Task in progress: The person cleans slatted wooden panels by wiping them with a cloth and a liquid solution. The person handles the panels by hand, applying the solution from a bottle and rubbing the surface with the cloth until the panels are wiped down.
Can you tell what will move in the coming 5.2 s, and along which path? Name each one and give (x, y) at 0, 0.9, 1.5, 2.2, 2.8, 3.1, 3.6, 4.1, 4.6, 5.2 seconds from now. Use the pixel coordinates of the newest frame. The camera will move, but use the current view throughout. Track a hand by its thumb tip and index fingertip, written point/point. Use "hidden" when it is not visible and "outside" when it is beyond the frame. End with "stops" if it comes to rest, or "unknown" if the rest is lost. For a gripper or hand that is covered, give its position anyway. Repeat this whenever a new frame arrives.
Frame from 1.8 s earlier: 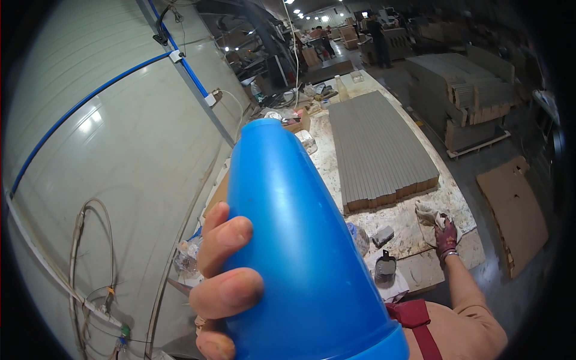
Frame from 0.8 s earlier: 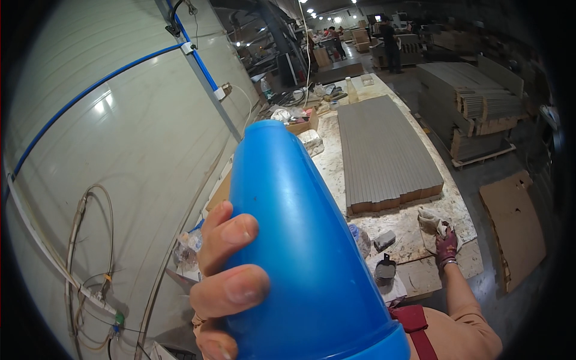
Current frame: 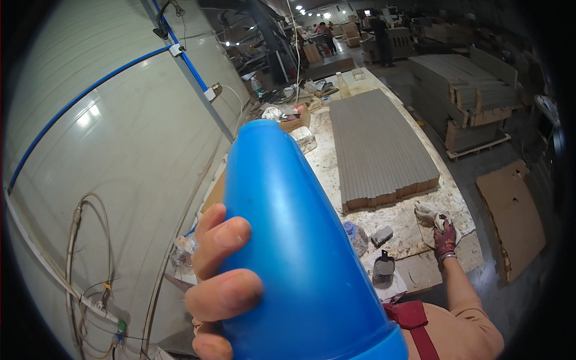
blue plastic shaker bottle: (292, 252) (301, 240) (300, 240) (291, 243) (278, 246) (270, 250) (249, 256) (243, 272) (219, 299) (207, 249)
stained white wiping cloth: (428, 216) (429, 218) (429, 217) (429, 216) (430, 217) (431, 216) (432, 215) (433, 213) (434, 215) (443, 210)
left hand: (252, 359)/(184, 336) (193, 351)/(190, 265) (190, 348)/(201, 262) (161, 336)/(194, 264) (161, 321)/(185, 260) (146, 331)/(170, 282) (137, 352)/(158, 298) (159, 336)/(132, 288) (210, 324)/(169, 270) (212, 243)/(187, 245)
right hand: (435, 230)/(441, 218) (435, 232)/(440, 218) (435, 232)/(441, 220) (437, 230)/(441, 219) (437, 231)/(443, 220) (439, 229)/(445, 218) (439, 228)/(444, 217) (441, 226)/(445, 216) (440, 230)/(445, 221) (451, 224)/(455, 217)

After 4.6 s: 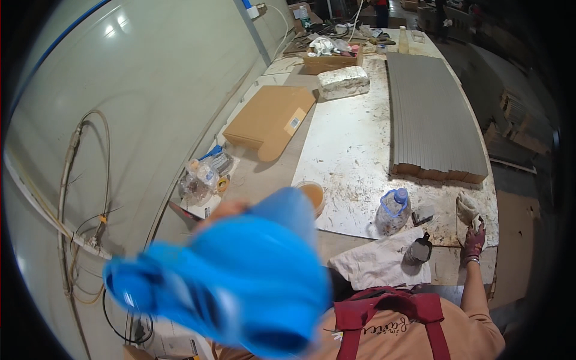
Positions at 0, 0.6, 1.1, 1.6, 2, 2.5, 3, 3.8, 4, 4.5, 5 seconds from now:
blue plastic shaker bottle: (256, 265) (234, 177) (240, 179) (242, 183) (236, 183) stops
stained white wiping cloth: (469, 211) (479, 211) (480, 213) (471, 219) (480, 237) (512, 275) (513, 269) (528, 207) (528, 169) (471, 118) (445, 62)
left hand: (253, 321)/(201, 247) (242, 172)/(212, 171) (223, 181)/(205, 183) (237, 168)/(221, 157) (371, 175)/(371, 158) (481, 202)/(481, 184) (479, 168)/(472, 150) (468, 177)/(463, 159) (471, 182)/(466, 164) (471, 164)/(455, 153) (478, 163)/(459, 160)
right hand: (470, 229)/(476, 222) (481, 229)/(485, 224) (480, 230)/(486, 225) (472, 231)/(478, 225) (485, 242)/(482, 234) (517, 279)/(512, 271) (521, 269)/(514, 263) (534, 206)/(526, 204) (534, 167)/(526, 165) (478, 135)/(471, 123) (440, 59)/(437, 58)

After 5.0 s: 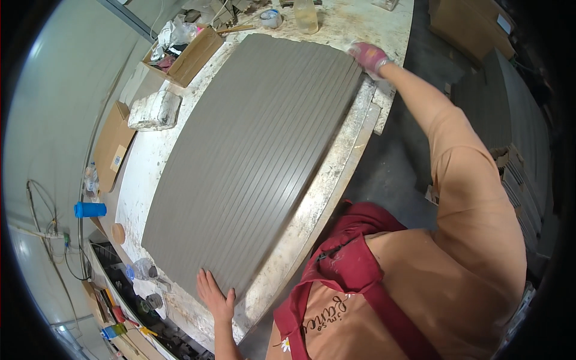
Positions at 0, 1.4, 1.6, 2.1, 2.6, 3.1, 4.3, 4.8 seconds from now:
stained white wiping cloth: (362, 59) (229, 135) (205, 199) (246, 112) (307, 85) outside outside (327, 54)
clear bottle of yellowish solution with white cap: (305, 15) (305, 15) (305, 15) (305, 15) (305, 15) (305, 15) (310, 39) (298, 51)
left hand: (234, 289)/(207, 272) (243, 302)/(224, 299) (242, 302)/(226, 300) (241, 306)/(215, 311) (273, 263)/(235, 247) (249, 258)/(230, 246) (310, 47)/(296, 17) (284, 58)/(289, 29)
right hand: (347, 53)/(348, 47) (238, 160)/(223, 150) (224, 214)/(208, 206) (248, 132)/(239, 114) (308, 109)/(293, 98) outside outside (337, 37)/(323, 39)

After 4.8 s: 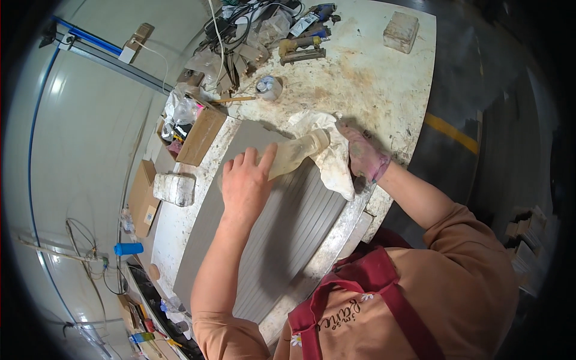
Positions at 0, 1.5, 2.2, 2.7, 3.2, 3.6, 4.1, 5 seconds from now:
stained white wiping cloth: (326, 148) (370, 117) (262, 122) (257, 135) (226, 173) (229, 164) (239, 150) (220, 200)
clear bottle of yellowish solution with white cap: (290, 155) (298, 82) stops
stack of grey slatted wooden panels: (261, 229) (261, 229) (261, 229) (270, 221) (267, 226) (263, 227) (258, 227) (247, 231)
left hand: (269, 178)/(270, 145) (292, 99)/(268, 86) (192, 253)/(187, 251) (192, 250)/(184, 248) (191, 254)/(184, 252) (191, 256)/(185, 253) (191, 259)/(186, 256) (192, 261)/(186, 257)
right hand: (338, 125)/(322, 127) (388, 102)/(369, 103) (238, 146)/(234, 127) (236, 161)/(237, 137) (222, 198)/(216, 177) (220, 192)/(215, 171) (227, 173)/(224, 157) (226, 220)/(214, 206)

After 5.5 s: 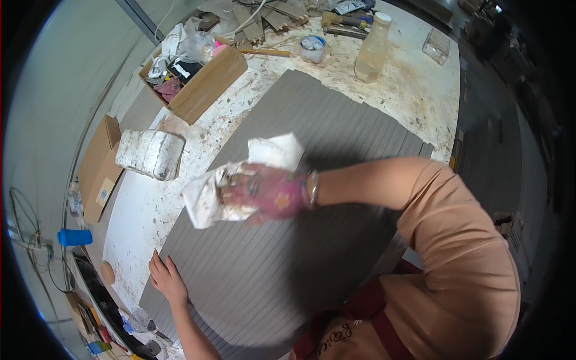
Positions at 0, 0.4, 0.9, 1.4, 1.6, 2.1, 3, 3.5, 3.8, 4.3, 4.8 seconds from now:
stained white wiping cloth: (234, 184) (251, 197) (306, 105) (295, 95) (295, 96) (315, 70) (315, 59) (289, 82) (246, 171) (228, 170) (228, 157)
left hand: (167, 260)/(154, 252) (168, 255)/(156, 248) (200, 212)/(178, 204) unknown
right hand: (249, 218)/(225, 193) (271, 221)/(250, 196) (298, 129)/(296, 121) (273, 113)/(275, 92) (282, 109)/(280, 88) (296, 69)/(305, 62) (316, 57)/(315, 54) (288, 93)/(291, 72) (257, 180)/(243, 151) (235, 187)/(222, 158) (225, 178)/(222, 148)

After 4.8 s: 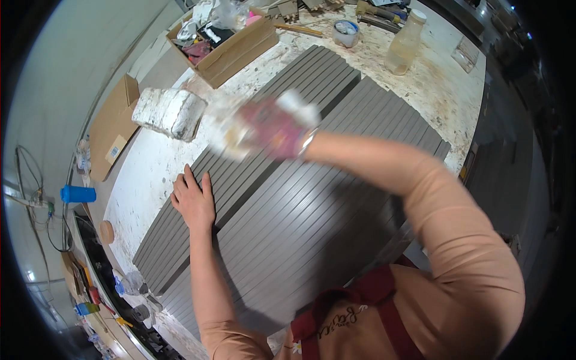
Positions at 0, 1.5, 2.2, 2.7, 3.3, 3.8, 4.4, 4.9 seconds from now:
stained white wiping cloth: (248, 124) (195, 186) (170, 218) (269, 111) (262, 119) (216, 156) (175, 212) (148, 257)
stack of grey slatted wooden panels: (288, 189) (279, 211) (275, 223) (276, 215) (258, 231) (243, 247) (229, 256) (240, 248)
left hand: (204, 176)/(186, 168) (143, 249)/(140, 245) (145, 249)/(141, 244) (144, 242)/(142, 237) (148, 240)/(145, 238) (140, 250)/(140, 242) (137, 254)/(148, 248) (139, 250)/(150, 246)
right hand: (242, 144)/(241, 115) (203, 209)/(182, 185) (174, 241)/(160, 214) (252, 125)/(255, 97) (261, 130)/(253, 105) (230, 172)/(211, 149) (197, 225)/(176, 206) (164, 269)/(147, 255)

